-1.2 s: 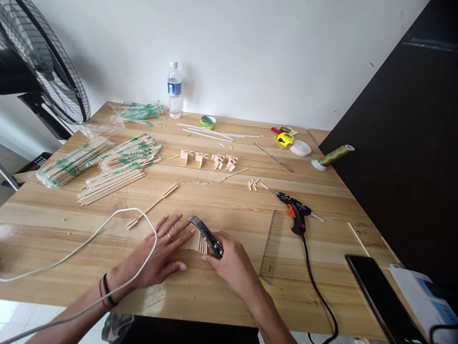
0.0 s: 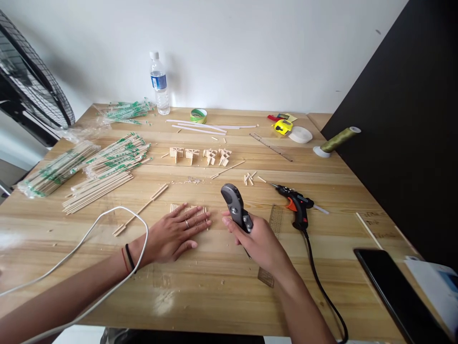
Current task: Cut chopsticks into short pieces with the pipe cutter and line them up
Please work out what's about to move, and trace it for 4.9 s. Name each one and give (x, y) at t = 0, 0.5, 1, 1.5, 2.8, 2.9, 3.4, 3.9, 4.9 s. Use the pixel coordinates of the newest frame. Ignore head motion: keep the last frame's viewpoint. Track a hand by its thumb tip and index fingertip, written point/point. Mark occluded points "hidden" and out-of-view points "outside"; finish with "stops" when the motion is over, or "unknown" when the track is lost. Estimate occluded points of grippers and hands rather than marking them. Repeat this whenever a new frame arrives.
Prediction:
grey and black pipe cutter: (238, 210) (214, 207) (210, 216) (239, 200) (225, 188) stops
clear plastic ruler: (273, 239) (273, 239) (273, 239) (273, 239) (276, 246) (278, 247) (184, 199) (186, 201) (188, 202)
left hand: (198, 246)/(215, 223) (183, 230)/(193, 201) (193, 230)/(201, 208) (184, 217)/(185, 200) (175, 214)/(181, 190) (163, 202)/(168, 180) (165, 203)/(171, 188) (165, 201)/(171, 203) (166, 215)/(176, 205)
right hand: (224, 217)/(221, 217) (207, 223)/(205, 208) (205, 233)/(200, 205) (233, 202)/(236, 202) (268, 244)/(278, 238) (275, 247)/(279, 248) (214, 204)/(202, 204) (212, 204)/(201, 204) (213, 209)/(201, 198)

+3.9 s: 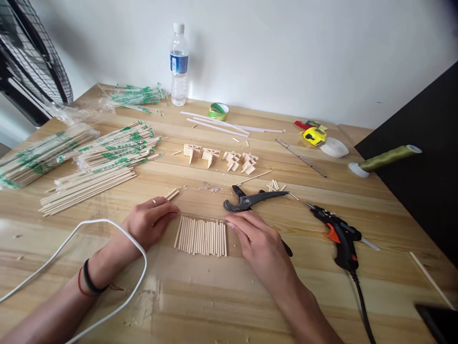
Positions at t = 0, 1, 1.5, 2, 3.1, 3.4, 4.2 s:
left hand: (173, 211)/(181, 214) (173, 230)/(186, 217) (175, 228)/(189, 218) (174, 222)/(184, 222) (172, 218)/(180, 221) stops

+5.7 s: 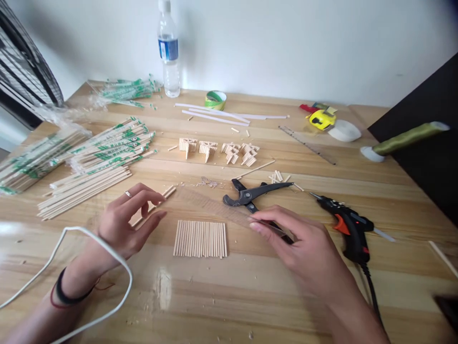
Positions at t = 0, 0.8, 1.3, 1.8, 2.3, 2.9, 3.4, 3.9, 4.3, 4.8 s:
grey and black pipe cutter: (254, 196) (254, 196) (254, 196) (254, 196) (254, 196) (254, 196) (254, 196) (247, 197) (243, 225) (208, 237)
clear plastic ruler: (223, 211) (311, 268) (309, 252) stops
chopstick measuring jig with forked ends: (147, 214) (147, 214) (147, 214) (145, 212) (201, 252) (195, 259) (183, 249) (174, 239) (168, 236) (169, 251)
wooden chopstick: hidden hidden hidden hidden hidden hidden (225, 256) (204, 218) (184, 206) hidden
left hand: (163, 210)/(165, 205) (99, 191)/(100, 196) (202, 276)/(210, 297) (159, 209)/(158, 210) (196, 283)/(200, 270) (198, 282)/(200, 274) (191, 257)/(180, 274) (181, 240)/(180, 260) (175, 236)/(178, 252) (176, 254)/(182, 271)
right hand: (257, 223)/(252, 225) (333, 280)/(335, 288) (220, 282)/(205, 252) (285, 274)/(263, 263) (300, 253)/(277, 261) (227, 250)/(233, 242) (213, 242)/(214, 218) (258, 216)/(247, 187) (259, 244)/(241, 213) (220, 242)/(213, 226)

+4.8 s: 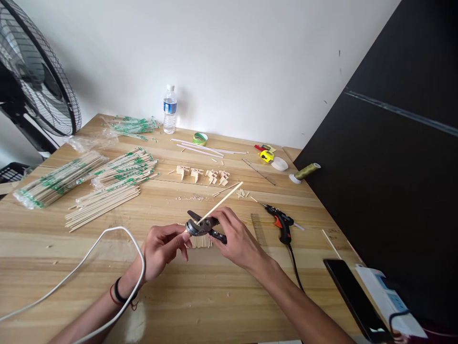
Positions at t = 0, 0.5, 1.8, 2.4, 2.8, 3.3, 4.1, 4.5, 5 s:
grey and black pipe cutter: (205, 227) (196, 215) (192, 233) (191, 230) (209, 228) (237, 214) (243, 211) stops
chopstick measuring jig with forked ends: (180, 239) (173, 223) (159, 215) stops
wooden chopstick: (216, 206) (194, 196) (186, 200) (191, 204) (171, 193) (227, 221) (235, 217) stops
left hand: (190, 234)/(191, 248) (181, 218)/(180, 230) (186, 237)/(194, 219) (184, 235)/(191, 218) (173, 235)/(178, 220) (175, 255)/(190, 227) (170, 241)/(183, 222) (173, 243)/(185, 223) (175, 245)/(185, 223)
right hand: (211, 233)/(207, 222) (197, 220)/(204, 220) (188, 236)/(196, 231) (188, 235)/(198, 226) (208, 235)/(210, 232) (222, 217)/(221, 226) (231, 214)/(230, 222) stops

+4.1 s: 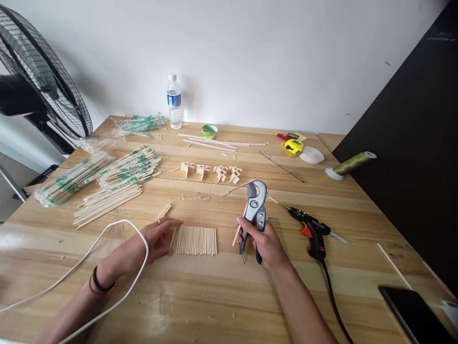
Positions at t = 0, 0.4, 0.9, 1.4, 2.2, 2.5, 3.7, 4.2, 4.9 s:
grey and black pipe cutter: (253, 214) (251, 216) (250, 215) (250, 215) (253, 214) (257, 214) (253, 222) (250, 225) (252, 229)
chopstick measuring jig with forked ends: (162, 214) (162, 214) (162, 214) (162, 214) (161, 214) (164, 219) (212, 251) (209, 254) (194, 240)
wooden chopstick: (241, 222) (239, 222) (238, 221) (238, 222) (240, 219) (242, 218) (234, 226) (232, 227) (212, 221)
left hand: (168, 244)/(182, 224) (171, 246)/(184, 224) (174, 248)/(185, 224) (174, 248)/(185, 226) (161, 215)/(158, 216) (166, 220)/(163, 224) (216, 255)/(217, 250) (215, 254)/(215, 251) (197, 240)/(196, 246)
right hand: (236, 217)/(237, 226) (235, 217)/(236, 227) (234, 217)/(236, 225) (234, 218)/(237, 226) (236, 216)/(237, 219) (240, 215)/(239, 215) (228, 227)/(231, 233) (225, 231)/(227, 230) (246, 230)/(243, 224)

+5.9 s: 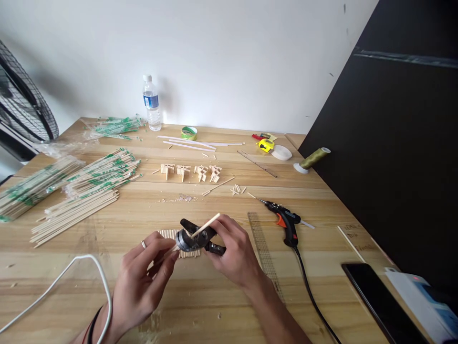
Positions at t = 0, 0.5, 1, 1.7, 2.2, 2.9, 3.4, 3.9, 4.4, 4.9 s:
grey and black pipe cutter: (198, 241) (198, 245) (204, 231) (194, 243) (193, 257) (193, 256) (203, 264) (221, 235) (230, 223) (230, 222)
chopstick measuring jig with forked ends: (166, 256) (170, 254) (168, 239) (116, 238) stops
wooden chopstick: (202, 228) (206, 232) (201, 219) (189, 219) (183, 226) (181, 225) (179, 228) (194, 242) (209, 257) (211, 256)
left hand: (173, 252)/(180, 253) (169, 255)/(182, 250) (170, 239)/(169, 244) (178, 260)/(187, 227) (182, 270)/(195, 243) (177, 273)/(192, 246) (176, 277)/(190, 248) (192, 313)/(215, 299) (150, 299)/(176, 282) (153, 292)/(175, 290)
right hand: (205, 241)/(202, 232) (211, 245)/(201, 233) (209, 234)/(210, 236) (199, 248)/(199, 247) (193, 261)/(190, 254) (197, 260)/(193, 256) (213, 270)/(211, 274) (200, 253)/(202, 263) (211, 236)/(214, 245) (211, 235)/(214, 243)

